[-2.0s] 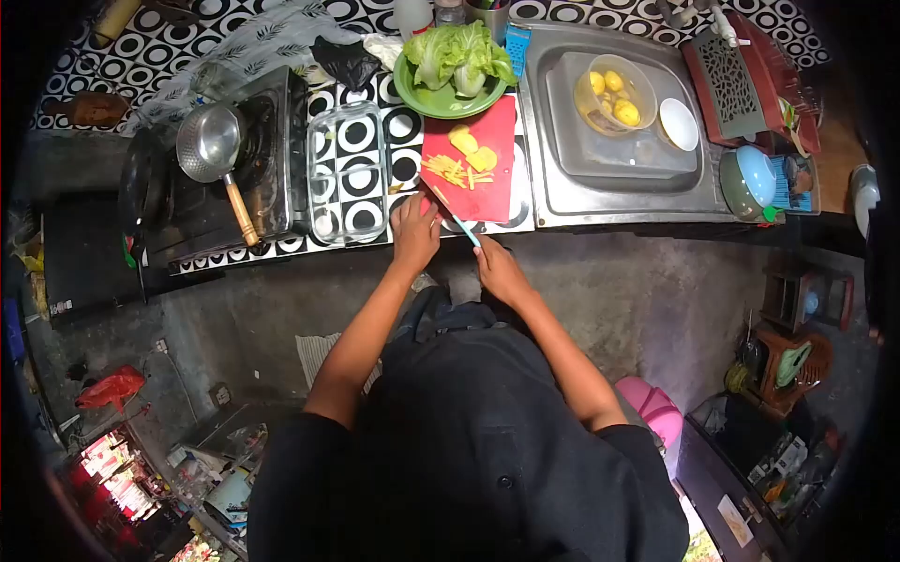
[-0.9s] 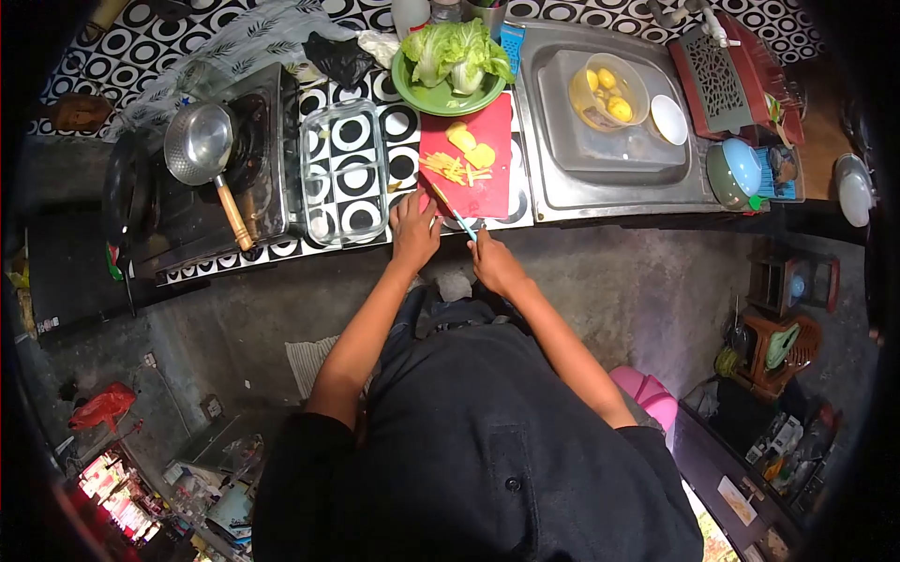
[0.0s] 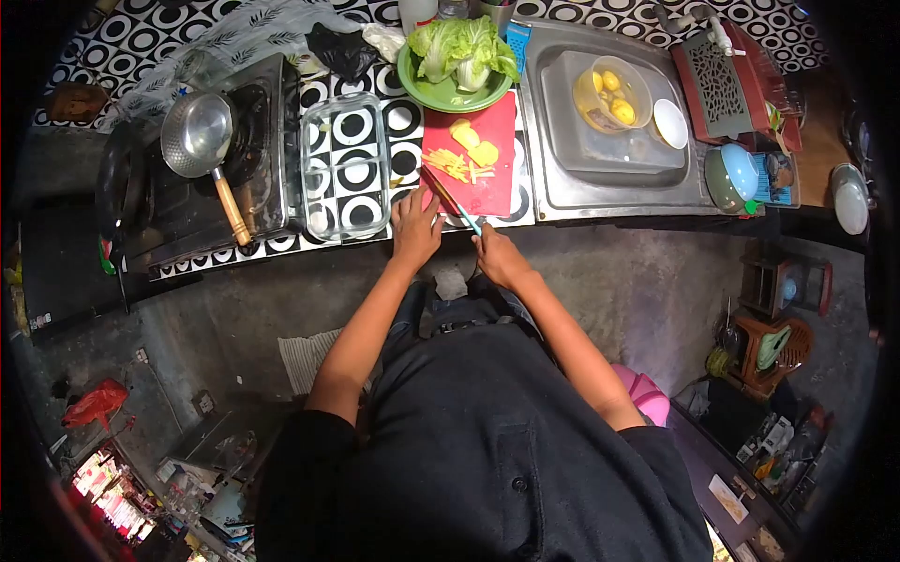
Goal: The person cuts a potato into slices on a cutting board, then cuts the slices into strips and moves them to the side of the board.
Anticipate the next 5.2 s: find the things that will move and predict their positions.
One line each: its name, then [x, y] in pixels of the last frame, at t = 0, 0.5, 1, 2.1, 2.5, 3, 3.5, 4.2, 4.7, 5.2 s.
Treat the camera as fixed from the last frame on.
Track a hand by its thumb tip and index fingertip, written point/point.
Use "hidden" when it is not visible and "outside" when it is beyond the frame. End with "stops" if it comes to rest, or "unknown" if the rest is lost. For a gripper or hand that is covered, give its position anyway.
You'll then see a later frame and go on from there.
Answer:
knife with light blue handle: [456, 205] [457, 204] [457, 204] [455, 200] [455, 202] [455, 201] [449, 198] [460, 206] [471, 211] [477, 208]
right hand: [474, 237]/[484, 235] [477, 237]/[487, 237] [478, 236]/[487, 235] [474, 232]/[483, 227] [472, 231]/[483, 229] [469, 232]/[478, 231] [464, 227]/[475, 225] [477, 237]/[482, 228] [492, 238]/[497, 233] [509, 232]/[513, 228]

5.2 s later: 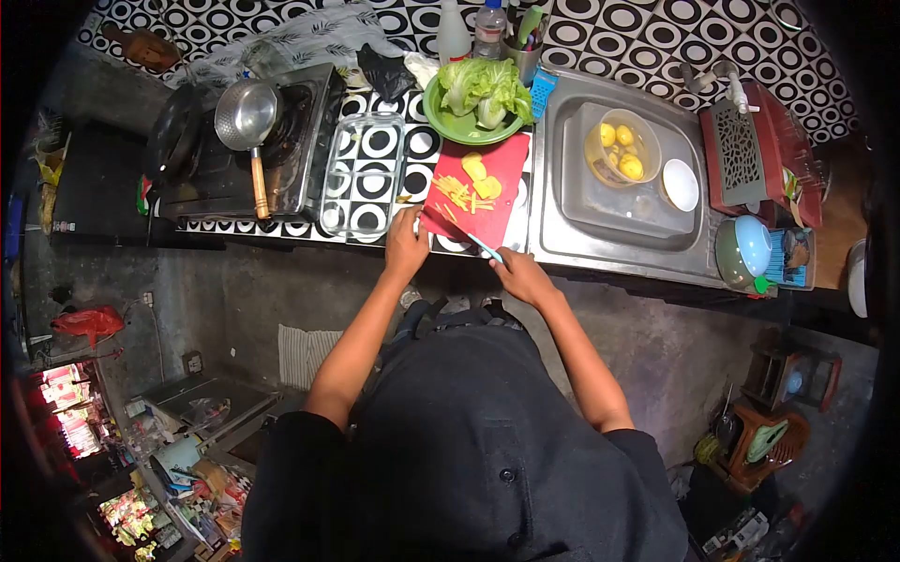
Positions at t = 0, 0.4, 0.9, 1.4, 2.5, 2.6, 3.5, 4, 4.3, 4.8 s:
knife with light blue handle: [467, 235] [461, 237] [463, 215] [463, 210] [547, 219] [546, 218] [478, 231] [479, 217] [479, 233] [473, 241]
yellow potato slice: [475, 170] [475, 170] [475, 170] [475, 170] [477, 169] [477, 167] [418, 220] [437, 224] [447, 218] [449, 217]
small bunch of potato strips: [449, 214] [445, 211] [449, 191] [452, 186] hidden hidden [456, 184] stops
left hand: [422, 224]/[421, 208] [421, 241]/[422, 225] [418, 243]/[419, 226] [419, 243]/[426, 228] [486, 187]/[484, 180] [485, 180]/[482, 174] [413, 223]/[410, 213] [433, 228]/[431, 219] [442, 217]/[442, 210] [448, 227]/[442, 207]
right hand: [492, 262]/[498, 261] [482, 266]/[488, 265] [482, 246]/[493, 249] [477, 243]/[487, 245] [565, 249]/[564, 249] [563, 246]/[563, 247] [510, 250]/[508, 248] [507, 243]/[509, 240] [498, 262]/[501, 259] [485, 275]/[489, 275]

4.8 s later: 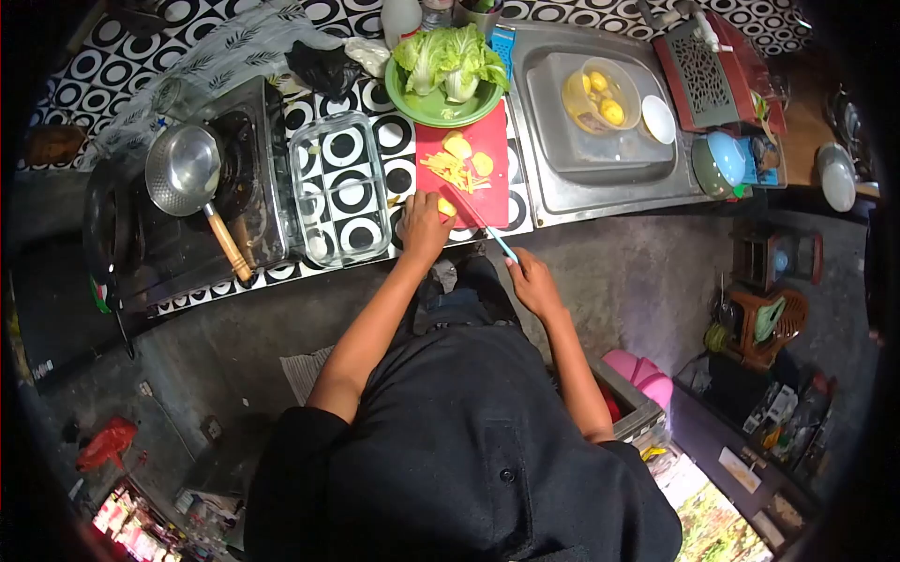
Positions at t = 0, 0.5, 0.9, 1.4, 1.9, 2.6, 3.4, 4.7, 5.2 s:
knife with light blue handle: [485, 228] [475, 230] [468, 222] [468, 219] [464, 217] [462, 218] [466, 220] stops
left hand: [450, 218]/[438, 199] [443, 215]/[436, 195] [440, 216]/[436, 199] [438, 214]/[437, 204] [433, 212]/[434, 203] stops
right hand: [510, 259]/[511, 256] [499, 265]/[496, 240] [495, 267]/[487, 236] [497, 268]/[486, 228] stops

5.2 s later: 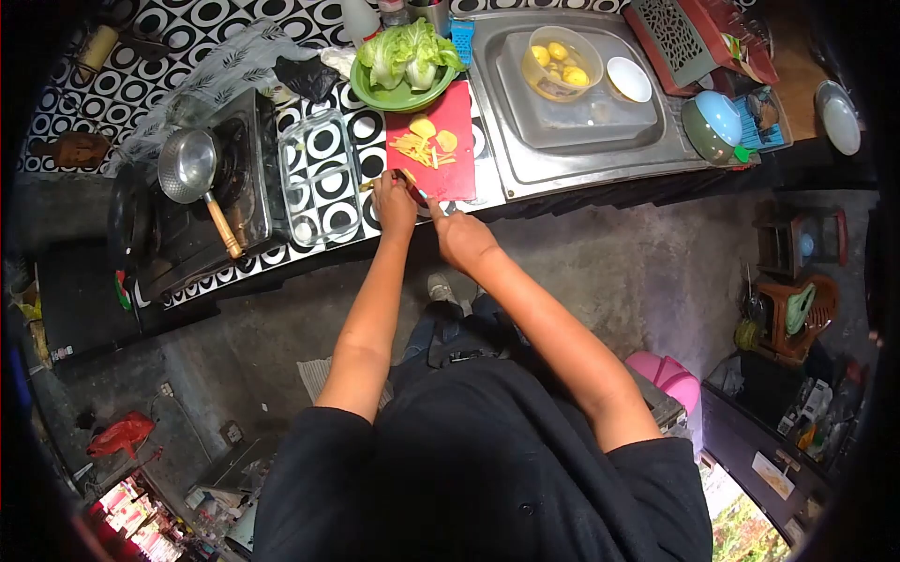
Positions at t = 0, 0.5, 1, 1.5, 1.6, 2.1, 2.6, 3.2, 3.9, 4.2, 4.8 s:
knife with light blue handle: [422, 194] [422, 194] [423, 194] [424, 196] [426, 197] [429, 199] [431, 204] [436, 212] [444, 214] [454, 211] [437, 202]
right hand: [449, 235]/[438, 196] [450, 235]/[438, 196] [452, 237]/[440, 198] [454, 240]/[442, 201] [456, 242]/[444, 201] [458, 245]/[446, 202] [460, 252]/[449, 208] [465, 261]/[455, 217] [484, 265]/[467, 222] [490, 252]/[474, 218] [476, 243]/[459, 210]

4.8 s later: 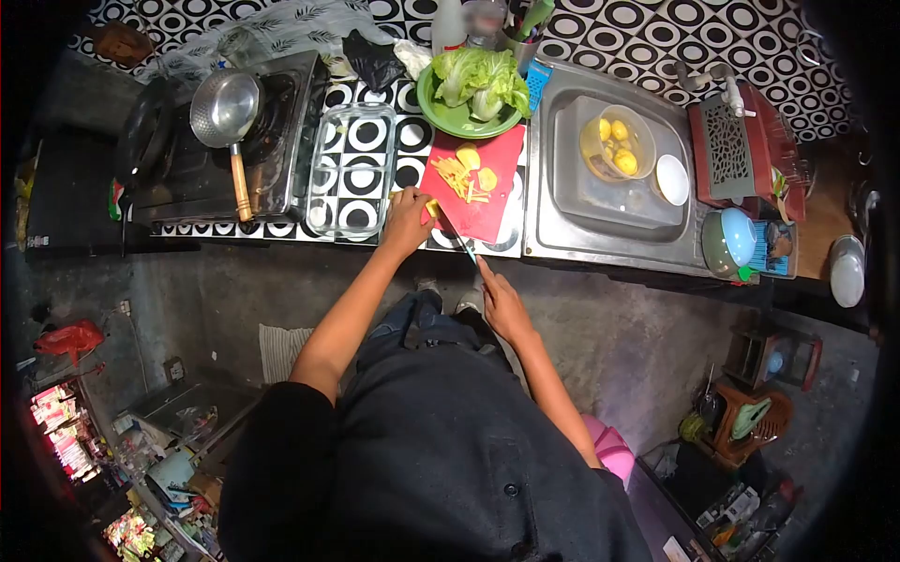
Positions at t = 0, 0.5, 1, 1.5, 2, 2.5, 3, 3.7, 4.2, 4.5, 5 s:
knife with light blue handle: [461, 239] [456, 241] [448, 228] [444, 200] [438, 197] [439, 202] [441, 204] [441, 212] stops
right hand: [484, 289]/[480, 255] [476, 289]/[473, 257] [461, 271]/[460, 240] [457, 232]/[452, 200] [451, 232]/[449, 201] [452, 235]/[450, 207] [460, 251]/[459, 211] [458, 270]/[457, 226] stops

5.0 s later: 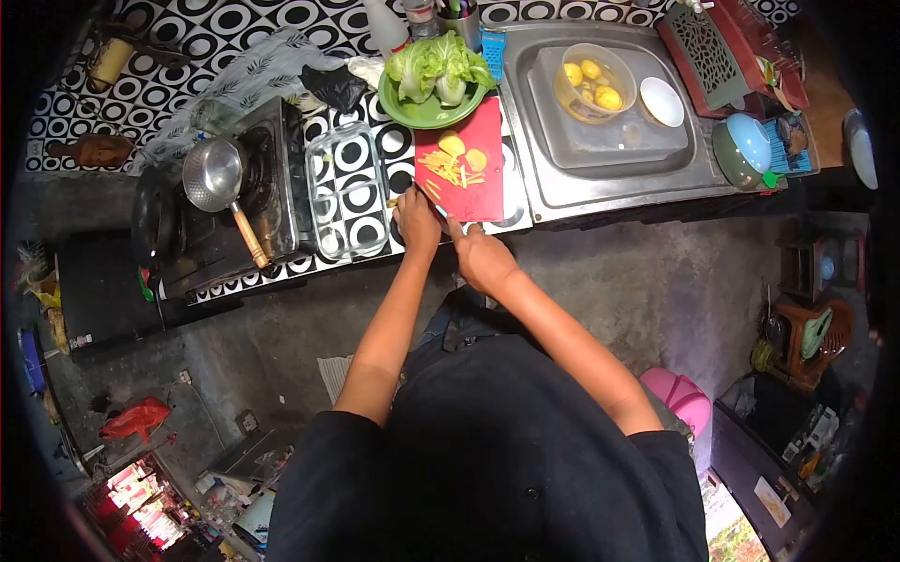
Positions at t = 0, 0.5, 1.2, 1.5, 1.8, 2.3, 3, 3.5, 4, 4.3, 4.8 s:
knife with light blue handle: [439, 208] [444, 206] [448, 207] [446, 206] [447, 207] [449, 210] [455, 218] [459, 222] [456, 219] [456, 216] [447, 205]
right hand: [469, 257]/[458, 214] [472, 251]/[465, 212] [472, 235]/[466, 214] [470, 238]/[462, 211] [472, 243]/[462, 210] [476, 253]/[467, 213] [482, 259]/[470, 219] [484, 263]/[470, 223] [486, 264]/[470, 223] [485, 260]/[469, 218] [478, 247]/[461, 207]

